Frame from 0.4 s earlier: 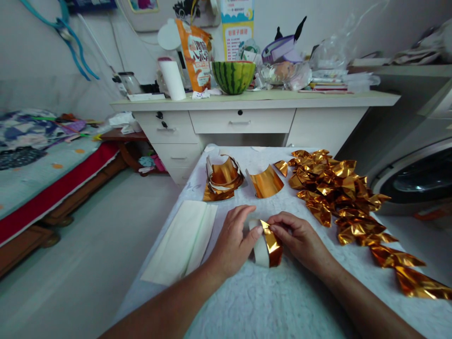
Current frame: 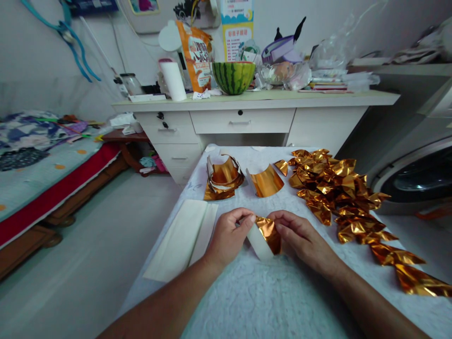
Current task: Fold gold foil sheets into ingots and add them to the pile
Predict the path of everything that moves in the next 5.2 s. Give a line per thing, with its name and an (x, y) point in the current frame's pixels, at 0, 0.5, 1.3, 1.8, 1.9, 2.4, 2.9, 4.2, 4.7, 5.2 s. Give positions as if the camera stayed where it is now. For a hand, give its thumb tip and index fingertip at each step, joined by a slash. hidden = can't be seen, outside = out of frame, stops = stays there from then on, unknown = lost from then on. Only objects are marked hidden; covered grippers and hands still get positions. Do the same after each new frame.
left hand: (255, 217)/(257, 222) (252, 225)/(249, 226) (251, 235)/(260, 235) (275, 265)/(278, 252) (274, 267)/(277, 254) (275, 259)/(275, 254) (277, 265)/(275, 253) (274, 254)/(276, 254) (278, 260)/(274, 254) (272, 254)/(273, 257)
right hand: (276, 228)/(268, 225) (275, 231)/(279, 229) (278, 239)/(274, 245) (282, 242)/(275, 248) (286, 250)/(276, 247) (294, 264)/(274, 249) (293, 260)/(274, 249) (283, 247)/(280, 248) (281, 247)/(279, 249) (283, 245)/(283, 250)

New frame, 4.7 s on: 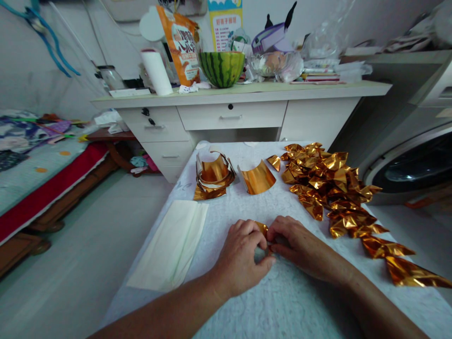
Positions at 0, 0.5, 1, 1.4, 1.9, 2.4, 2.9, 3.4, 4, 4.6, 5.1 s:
left hand: (270, 258)/(266, 252) (264, 252)/(264, 255) (265, 251)/(268, 245) (265, 251)/(269, 244) (265, 249)/(268, 244) (266, 249)/(269, 244) (266, 250)/(271, 246) (265, 250)/(270, 245) stops

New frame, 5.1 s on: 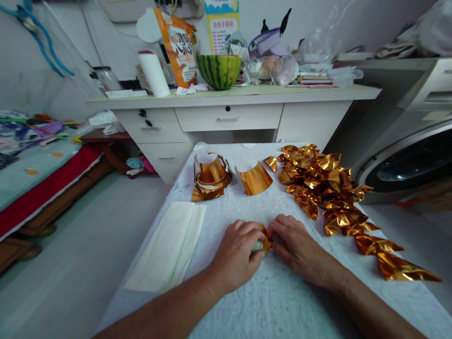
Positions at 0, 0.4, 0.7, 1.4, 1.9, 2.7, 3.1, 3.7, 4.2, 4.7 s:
gold foil sheet with white backing: (265, 239) (255, 237) (254, 236) (252, 235) (256, 228) (261, 230) (262, 235) (258, 226) stops
left hand: (261, 252)/(267, 244) (241, 223)/(250, 223) (241, 228)/(241, 219) (238, 231)/(244, 222) (244, 227)/(242, 226) (248, 234)/(255, 234) (249, 244)/(262, 242) (251, 234)/(253, 230) (246, 242)/(254, 240) (244, 240)/(250, 245)
right hand: (276, 242)/(270, 244) (270, 235)/(271, 244) (271, 233)/(272, 242) (268, 246)/(266, 243) (277, 235)/(272, 228) (273, 223)/(278, 225) (281, 228)/(270, 224) (275, 245)/(263, 238) (259, 251)/(255, 256) (261, 244)/(259, 250)

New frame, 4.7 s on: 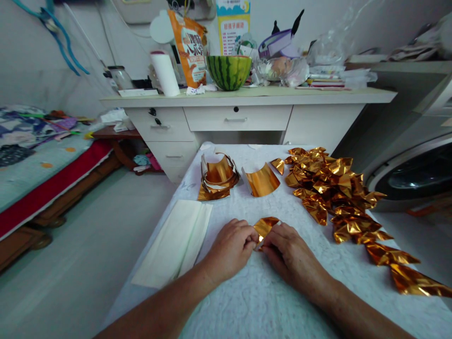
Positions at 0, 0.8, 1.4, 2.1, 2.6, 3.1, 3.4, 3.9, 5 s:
left hand: (250, 242)/(256, 248) (251, 243)/(256, 247) (251, 242)/(256, 248) (256, 246)/(256, 246) (251, 246)/(257, 247) (250, 245)/(257, 245) (249, 247)/(258, 249) (251, 249)/(263, 252) (263, 254)/(267, 247)
right hand: (267, 247)/(265, 253) (265, 243)/(265, 249) (265, 244)/(265, 249) (267, 242)/(265, 246) (264, 243)/(264, 244) (274, 243)/(263, 234) (290, 243)/(278, 232) (298, 234)/(289, 228) (287, 229)/(287, 232)

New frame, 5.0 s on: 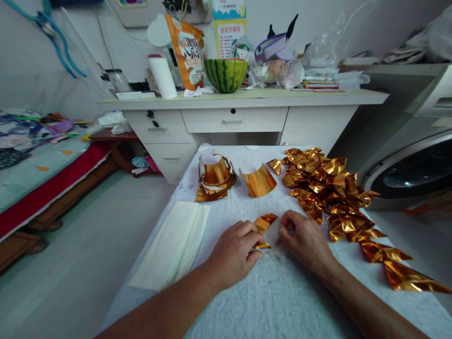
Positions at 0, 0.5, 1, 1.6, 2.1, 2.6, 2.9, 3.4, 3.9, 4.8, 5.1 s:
gold foil sheet with white backing: (268, 232) (269, 230) (268, 228) (265, 226) (261, 230) (258, 231) stops
left hand: (260, 254)/(264, 247) (260, 250)/(261, 251) (265, 252)/(263, 247) (254, 242)/(259, 244) (252, 242)/(256, 247) (250, 240)/(251, 247) (252, 244)/(250, 248) (252, 244)/(259, 240) (249, 241)/(257, 242) (246, 234)/(245, 241) (246, 233)/(242, 238)
right hand: (284, 229)/(284, 231) (283, 226)/(285, 227) (282, 230)/(274, 225) (282, 230)/(274, 230) (282, 238)/(265, 233) (271, 237)/(264, 241) (269, 241)/(266, 247) (268, 241)/(262, 242) (270, 239)/(265, 242) (270, 232)/(273, 241) (269, 231)/(272, 240)

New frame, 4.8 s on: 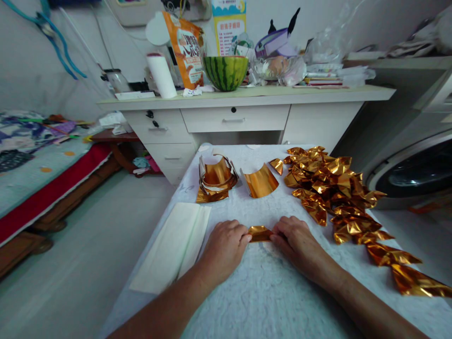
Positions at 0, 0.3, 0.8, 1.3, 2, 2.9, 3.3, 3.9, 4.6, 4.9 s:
left hand: (248, 235)/(247, 243) (247, 234)/(244, 239) (247, 236)/(244, 242) (246, 234)/(244, 238) (246, 234)/(244, 238) (242, 235)/(250, 236) (253, 239)/(249, 235) (243, 235)/(249, 235) (237, 234)/(250, 235) (237, 235)/(250, 235)
right hand: (272, 234)/(275, 242) (271, 232)/(275, 242) (272, 231)/(274, 241) (271, 229)/(275, 237) (272, 229)/(276, 237) (274, 234)/(264, 239) (258, 233)/(262, 235) (265, 231)/(263, 231) (278, 229)/(271, 225) (279, 229)/(274, 224)

